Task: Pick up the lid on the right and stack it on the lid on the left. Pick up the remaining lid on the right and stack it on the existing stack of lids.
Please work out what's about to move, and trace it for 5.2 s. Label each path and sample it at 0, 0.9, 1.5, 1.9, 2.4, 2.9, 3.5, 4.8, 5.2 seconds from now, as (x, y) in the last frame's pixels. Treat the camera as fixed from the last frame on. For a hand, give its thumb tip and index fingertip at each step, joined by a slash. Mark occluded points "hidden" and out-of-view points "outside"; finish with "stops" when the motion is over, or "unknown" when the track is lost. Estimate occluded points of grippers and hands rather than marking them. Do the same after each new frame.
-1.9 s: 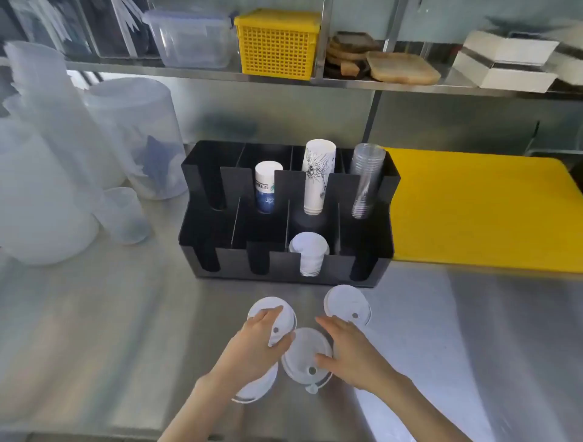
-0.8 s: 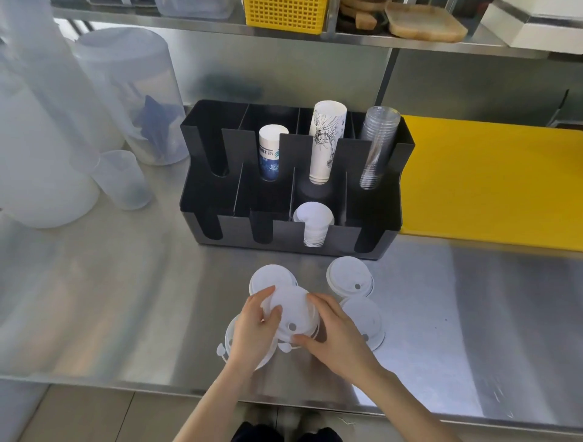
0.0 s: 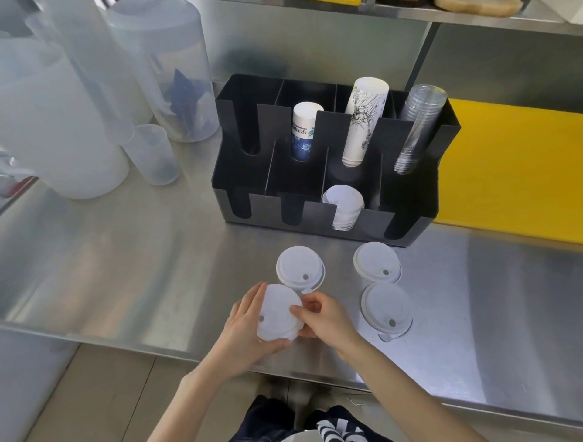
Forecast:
white plastic cup lid: (278, 311) (284, 310) (298, 306) (298, 309) (298, 309) (298, 309) hidden hidden hidden
white plastic cup lid: (300, 268) (300, 268) (300, 268) (300, 268) (306, 257) (312, 266) (306, 296) (310, 299) (303, 299)
left hand: (293, 337)/(266, 280) (285, 331)/(277, 281) (300, 331)/(288, 281) (289, 270)/(280, 260) (292, 258)/(288, 257) (293, 253)/(301, 234) (311, 324)/(293, 267) (313, 321)/(299, 269) (357, 306)/(351, 268)
right hand: (290, 307)/(294, 300) (300, 306)/(305, 299) (314, 300)/(318, 294) (325, 260)/(325, 252) (319, 256)/(322, 241) (329, 250)/(331, 244) (326, 290)/(327, 290) (327, 298)/(335, 277) (391, 297)/(397, 277)

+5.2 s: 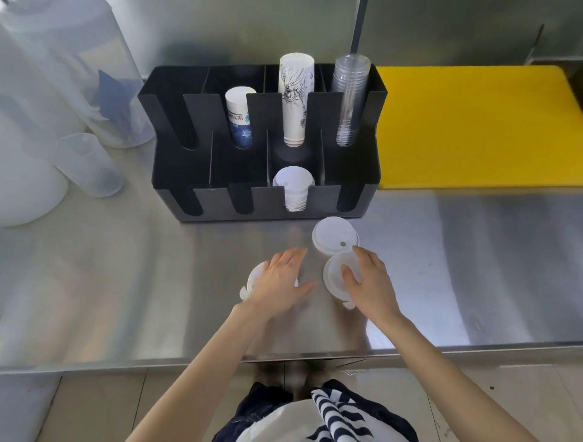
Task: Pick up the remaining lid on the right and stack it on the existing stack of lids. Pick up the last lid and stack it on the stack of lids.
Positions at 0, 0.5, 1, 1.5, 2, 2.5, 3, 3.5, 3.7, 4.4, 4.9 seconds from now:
white plastic cup lid: (343, 275) (350, 279) (332, 272) (290, 278) (270, 283) (271, 282) (283, 272) (292, 269) (297, 269) stops
white plastic cup lid: (335, 236) (335, 236) (335, 236) (335, 236) (335, 236) (335, 236) (335, 236) (335, 235) (334, 237) (334, 235) (300, 250)
left hand: (316, 280)/(307, 245) (343, 287)/(329, 261) (316, 262)/(320, 236) (282, 280)/(275, 255) (267, 300)/(254, 262) (269, 298)/(254, 260) (284, 300)/(266, 267) (292, 268)/(276, 240) (315, 251)/(302, 227) (326, 232)/(318, 222) (279, 244)/(288, 228)
right hand: (347, 266)/(352, 246) (360, 280)/(366, 266) (348, 268)/(346, 260) (310, 267)/(309, 265) (289, 274)/(294, 273) (289, 272)/(293, 270) (302, 275)/(304, 258) (330, 246)/(331, 229) (346, 239)/(350, 223) (360, 233)/(356, 228) (318, 248)/(323, 240)

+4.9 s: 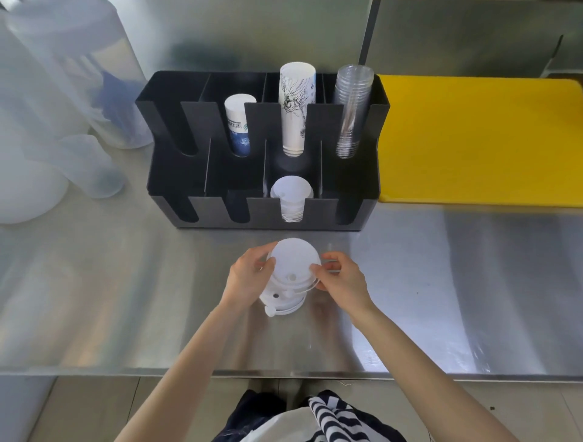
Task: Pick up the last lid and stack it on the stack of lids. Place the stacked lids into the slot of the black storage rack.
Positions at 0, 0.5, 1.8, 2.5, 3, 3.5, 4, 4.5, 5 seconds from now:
white plastic cup lid: (294, 262) (281, 279) (283, 279) (269, 270) (272, 266) (277, 222) (286, 175) (292, 173) (297, 180)
left hand: (271, 257)/(282, 241) (255, 276)/(265, 258) (258, 271)/(266, 260) (249, 274)/(250, 263) (251, 272)/(252, 251) (277, 252)/(251, 203) (284, 198)/(262, 154) (292, 189)/(271, 148) (294, 191)/(279, 150)
right hand: (311, 264)/(317, 255) (296, 282)/(303, 273) (296, 284)/(302, 283) (274, 297)/(273, 308) (280, 294)/(279, 302) (287, 246)/(283, 253) (285, 200)/(286, 200) (285, 196)/(283, 192) (287, 201)/(286, 200)

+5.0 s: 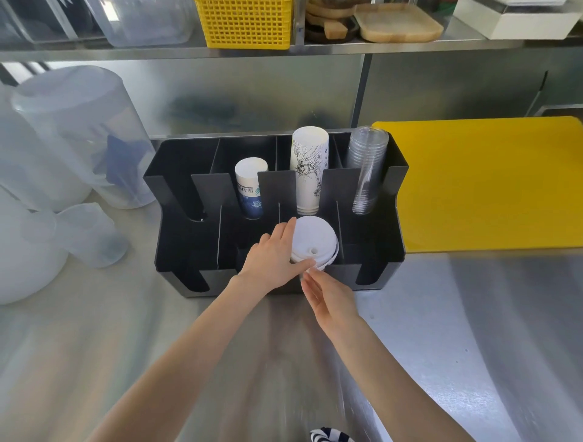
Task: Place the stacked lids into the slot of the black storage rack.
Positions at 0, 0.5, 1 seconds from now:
left hand: (314, 259)/(294, 214) (310, 264)/(297, 223) (303, 263)/(291, 230)
right hand: (307, 270)/(305, 268) (307, 277)/(305, 278) (314, 283)/(310, 285)

